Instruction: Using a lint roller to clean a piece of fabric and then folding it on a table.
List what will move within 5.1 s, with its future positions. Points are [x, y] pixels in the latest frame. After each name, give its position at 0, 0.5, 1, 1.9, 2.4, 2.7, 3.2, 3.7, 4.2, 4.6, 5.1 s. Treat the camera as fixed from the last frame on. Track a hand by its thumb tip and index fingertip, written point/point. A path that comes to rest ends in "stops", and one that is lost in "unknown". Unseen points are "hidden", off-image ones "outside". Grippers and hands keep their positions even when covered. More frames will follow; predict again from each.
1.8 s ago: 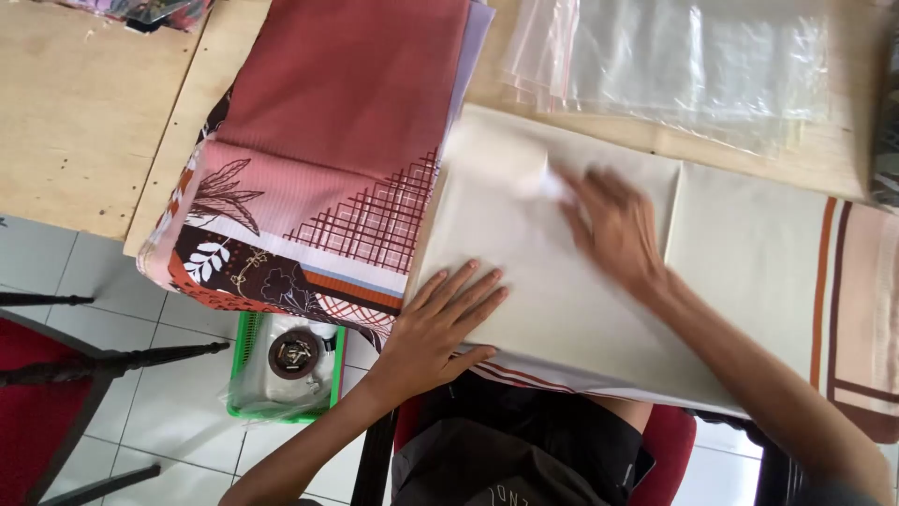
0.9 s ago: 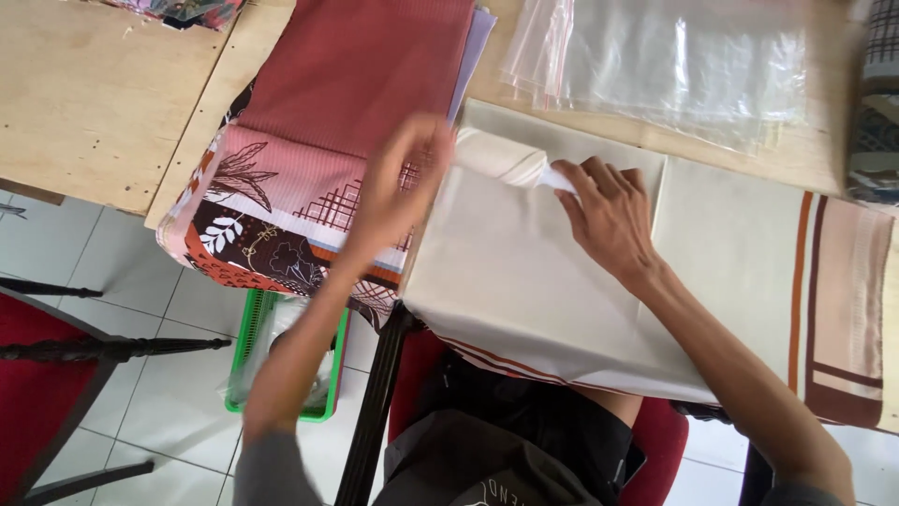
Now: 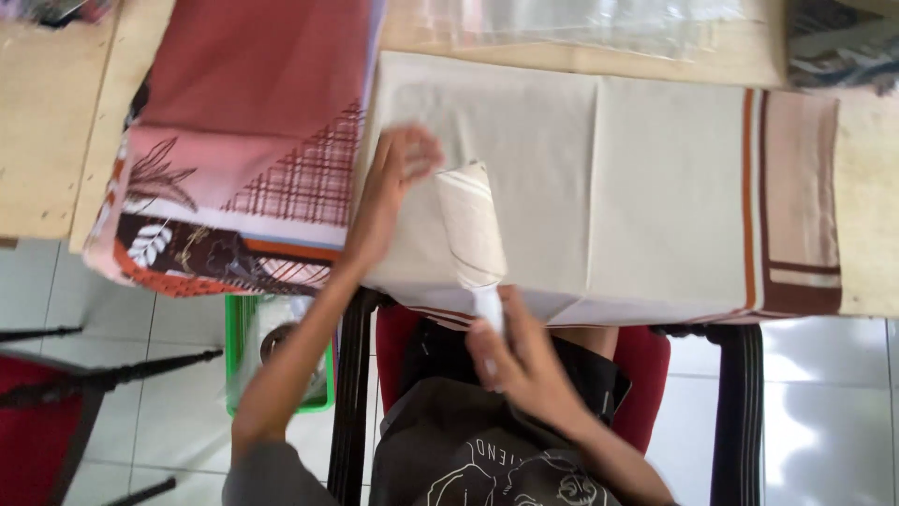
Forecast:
white lint roller: [476, 250] [645, 277] [640, 286] [870, 314] [761, 247] [654, 249] [702, 213] [772, 145] [825, 132] [795, 137] [766, 162]
left hand: [395, 143]/[422, 138] [475, 229]/[467, 176] [490, 238]/[485, 177] [497, 257]/[508, 190] [561, 307]/[625, 274] [551, 303]/[618, 270] [565, 266]/[615, 225] [557, 204]/[580, 134] [543, 143]/[547, 73] stops
right hand: [475, 322]/[471, 313] [630, 324]/[617, 346] [625, 338]/[620, 360] [837, 365]/[810, 339] [732, 327]/[739, 274] [651, 312]/[675, 288] [690, 267]/[709, 256] [746, 215]/[769, 205] [795, 195]/[828, 177] [770, 195]/[801, 179] [735, 214]/[769, 202]

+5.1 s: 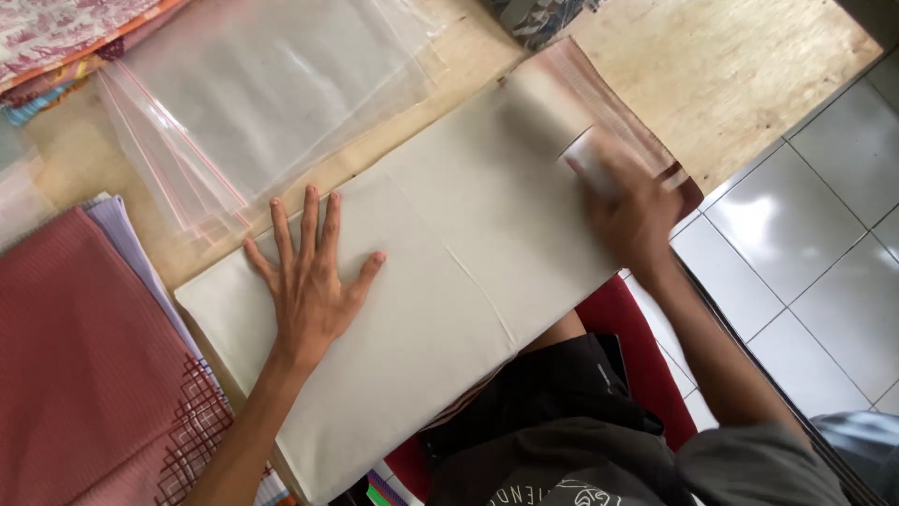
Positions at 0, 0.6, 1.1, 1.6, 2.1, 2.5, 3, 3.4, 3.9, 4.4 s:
white lint roller: [562, 126] [447, 70] [416, 54] [487, 157] [552, 251] [550, 271] [574, 275] [720, 179] [479, 259] [592, 100]
left hand: [382, 257]/[336, 198] [263, 247]/[253, 243] [221, 270]/[218, 271] [229, 270]/[218, 264] [432, 282]/[400, 216] [433, 285]/[401, 215] [432, 284]/[400, 215] [431, 287]/[397, 216] [423, 281]/[381, 210] [400, 268]/[356, 205]
right hand: [574, 181]/[589, 154] [498, 93]/[494, 79] [453, 70]/[453, 49] unknown

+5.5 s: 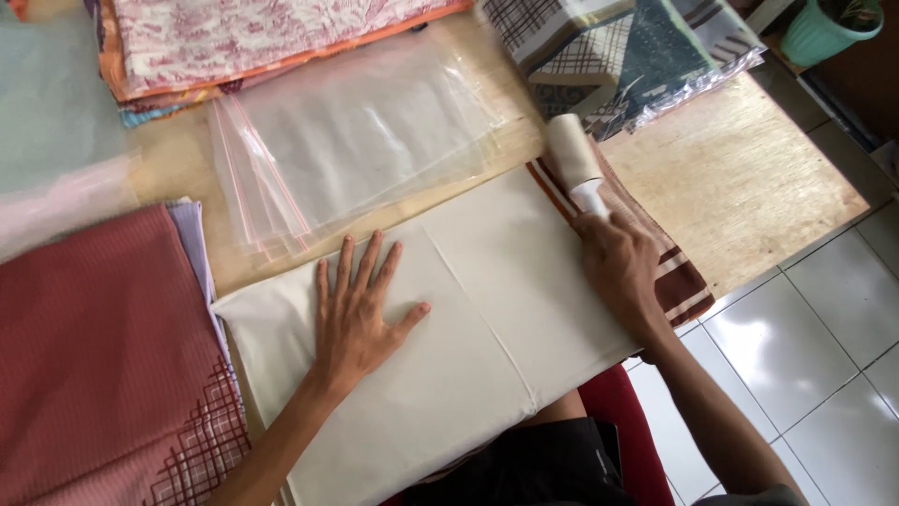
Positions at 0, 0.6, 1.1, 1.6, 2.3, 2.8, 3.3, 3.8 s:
white lint roller: [579, 166] [592, 166] [580, 168] [532, 208] [585, 177] [580, 178] [569, 184] [541, 208]
right hand: [586, 229]/[571, 226] [594, 233]/[584, 230] [586, 229]/[586, 233] [555, 265]/[549, 270] [590, 238]/[579, 235] [586, 244]/[575, 242] [579, 247]/[565, 245] [570, 267]/[554, 263]

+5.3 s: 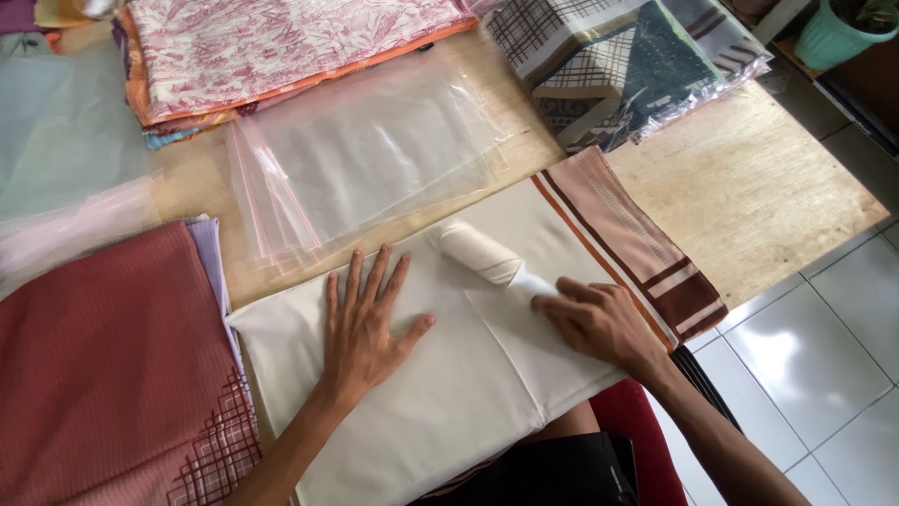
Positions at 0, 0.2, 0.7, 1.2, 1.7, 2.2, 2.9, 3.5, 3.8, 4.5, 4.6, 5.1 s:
white lint roller: [494, 263] [539, 220] [527, 223] [518, 226] [507, 237] [494, 245] [491, 268] [500, 270] [595, 195] [495, 264] [530, 228] [508, 265]
right hand: [553, 303]/[546, 310] [573, 284]/[554, 277] [566, 280]/[551, 277] [556, 281]/[539, 283] [546, 287]/[532, 289] [539, 290]/[534, 266] [545, 314]/[541, 284] [551, 320]/[549, 294] [610, 255]/[625, 232] [543, 296]/[536, 272] [574, 267]/[568, 247] [552, 298]/[548, 270]

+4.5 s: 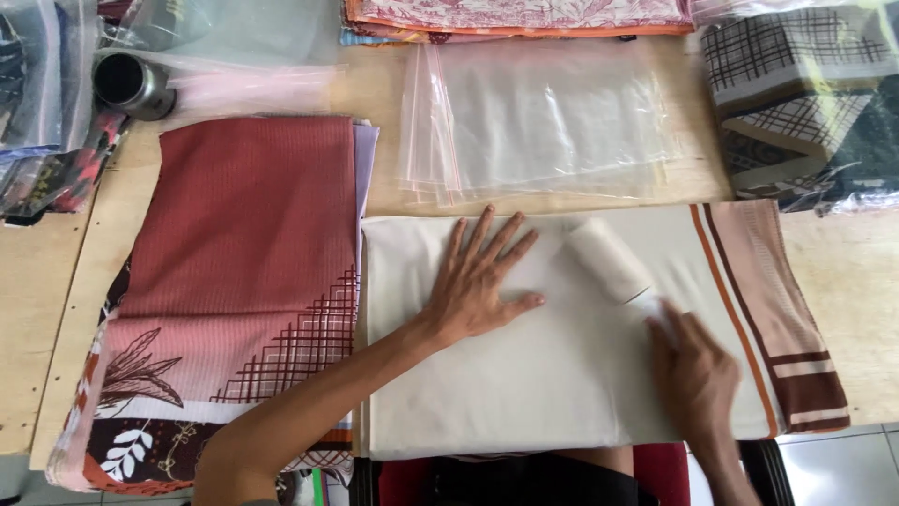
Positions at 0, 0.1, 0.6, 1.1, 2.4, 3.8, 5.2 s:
white lint roller: [621, 274] [670, 253] [632, 280] [648, 279] [760, 342] [772, 351] [638, 281]
left hand: [544, 300]/[536, 231] [544, 299]/[536, 231] [545, 299]/[537, 229] [544, 301]/[539, 233] [550, 349]/[565, 260] [553, 350]/[567, 261] [530, 445]/[545, 375]
right hand: [661, 324]/[662, 299] [704, 310]/[705, 288] [667, 330]/[673, 302] [679, 327]/[688, 302] [761, 407]/[774, 378] [777, 424]/[790, 395] [656, 340]/[662, 312]

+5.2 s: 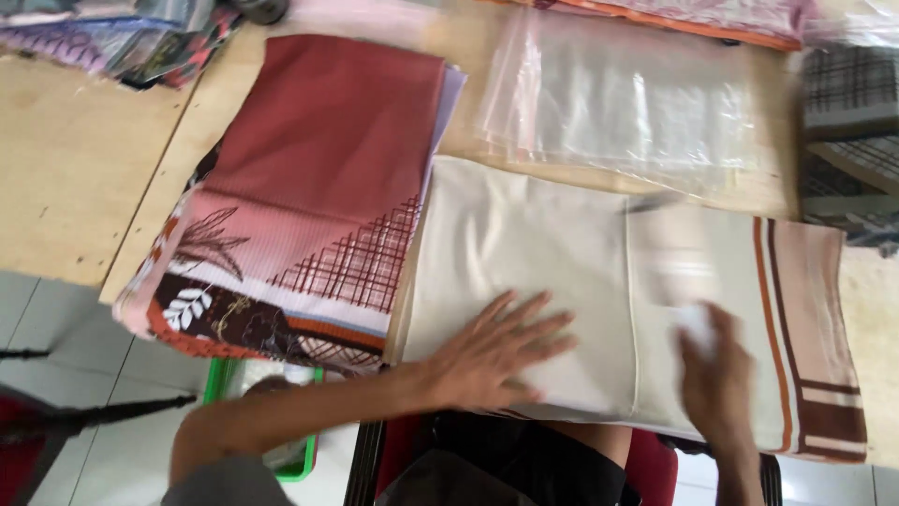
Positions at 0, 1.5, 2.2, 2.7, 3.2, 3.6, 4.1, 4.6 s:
white lint roller: [683, 275] [690, 171] hidden hidden [787, 170] [768, 189] [460, 280] [409, 305]
cream fabric with brown striped border: [625, 306] [631, 312] [699, 421] [713, 502] [643, 334] [643, 337] [642, 345] [642, 345]
left hand: [546, 394]/[575, 335] [490, 164]/[477, 174] [435, 295]/[399, 322] [435, 279]/[415, 300] [475, 176]/[466, 173] [457, 195]/[458, 173] [435, 415]/[429, 403] [421, 393]/[416, 389]
right hand: [687, 334]/[699, 310] [704, 197]/[721, 203] unknown

